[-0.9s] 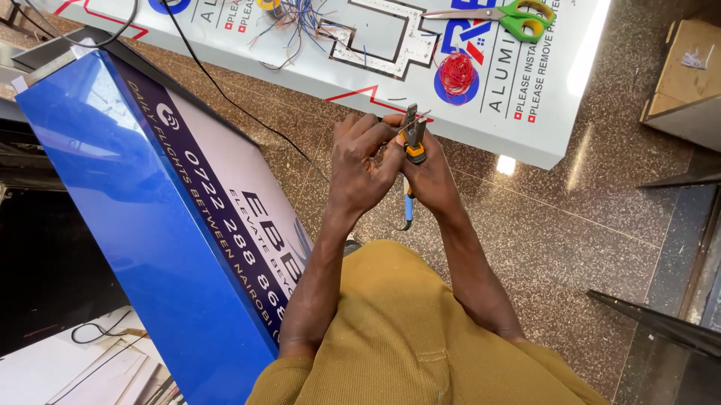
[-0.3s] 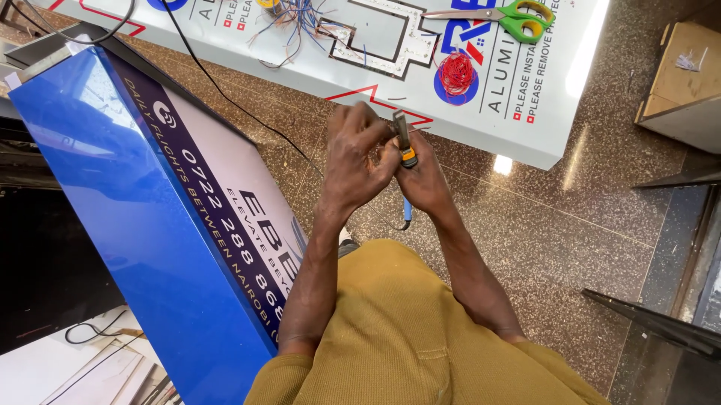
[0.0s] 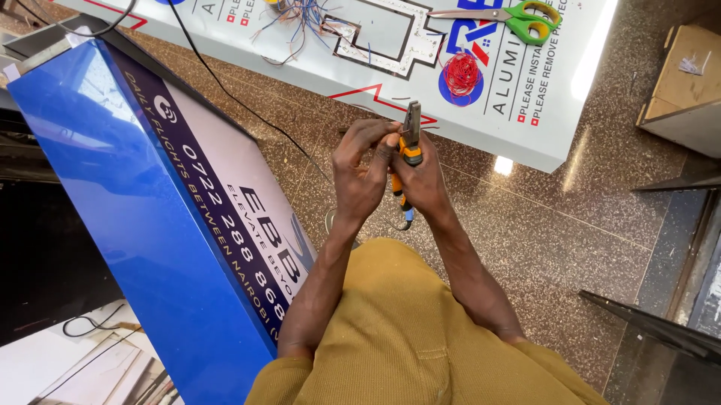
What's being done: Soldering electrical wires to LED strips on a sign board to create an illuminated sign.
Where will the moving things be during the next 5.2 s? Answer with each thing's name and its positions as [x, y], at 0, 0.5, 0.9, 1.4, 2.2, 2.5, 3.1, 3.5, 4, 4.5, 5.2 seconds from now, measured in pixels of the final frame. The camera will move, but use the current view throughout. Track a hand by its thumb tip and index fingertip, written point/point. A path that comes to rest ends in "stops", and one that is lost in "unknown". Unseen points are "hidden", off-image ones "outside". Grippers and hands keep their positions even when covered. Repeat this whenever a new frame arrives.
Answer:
orange and black pliers: [410, 147] [405, 149] [435, 138] [514, 99] [523, 86] stops
blue-handled soldering iron: [408, 211] [408, 211] [408, 211] [408, 211] [408, 211] [427, 192] [455, 196] outside outside outside outside
short thin wire piece: [395, 130] [392, 114] [389, 101] [385, 86] [371, 149] [386, 174] [355, 167] [332, 66] [349, 16] [351, 11] [352, 10]
left hand: [394, 133]/[399, 127] [385, 116]/[394, 118] [402, 88]/[411, 90] [373, 93]/[388, 93] [362, 151]/[374, 151] [379, 173]/[388, 173] [351, 168]/[348, 165] [325, 71]/[322, 76] [346, 18]/[343, 21] stops
right hand: [387, 144]/[387, 136] [384, 143]/[388, 142] [409, 134]/[423, 129] [490, 102]/[507, 82] [425, 176]/[433, 165] [398, 203]/[411, 195] [410, 207]/[397, 190] [463, 95]/[467, 57] [447, 48]/[438, 41] [450, 65]/[439, 60] [444, 53]/[435, 52]

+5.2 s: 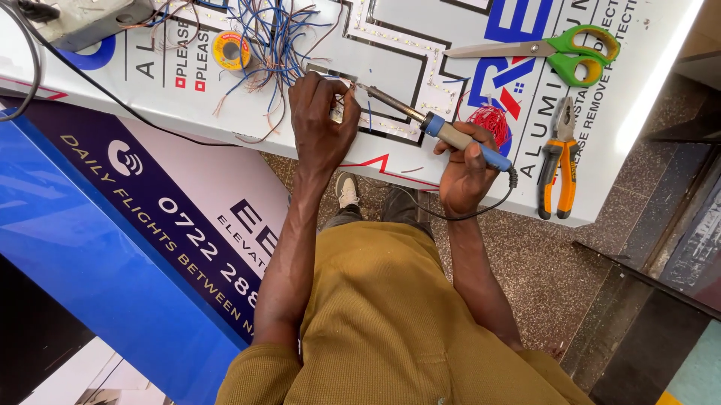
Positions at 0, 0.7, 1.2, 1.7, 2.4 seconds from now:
blue-handled soldering iron: [433, 125] [432, 125] [442, 125] [454, 142] [395, 243]
left hand: [347, 92]/[344, 98] [346, 95]/[344, 97] [342, 89]/[339, 96] [337, 86]/[334, 87] [250, 208]/[243, 202]
right hand: [473, 146]/[459, 130] [472, 147]/[458, 130] [484, 146]/[469, 127] [498, 145]/[478, 125] [453, 209]/[427, 198]

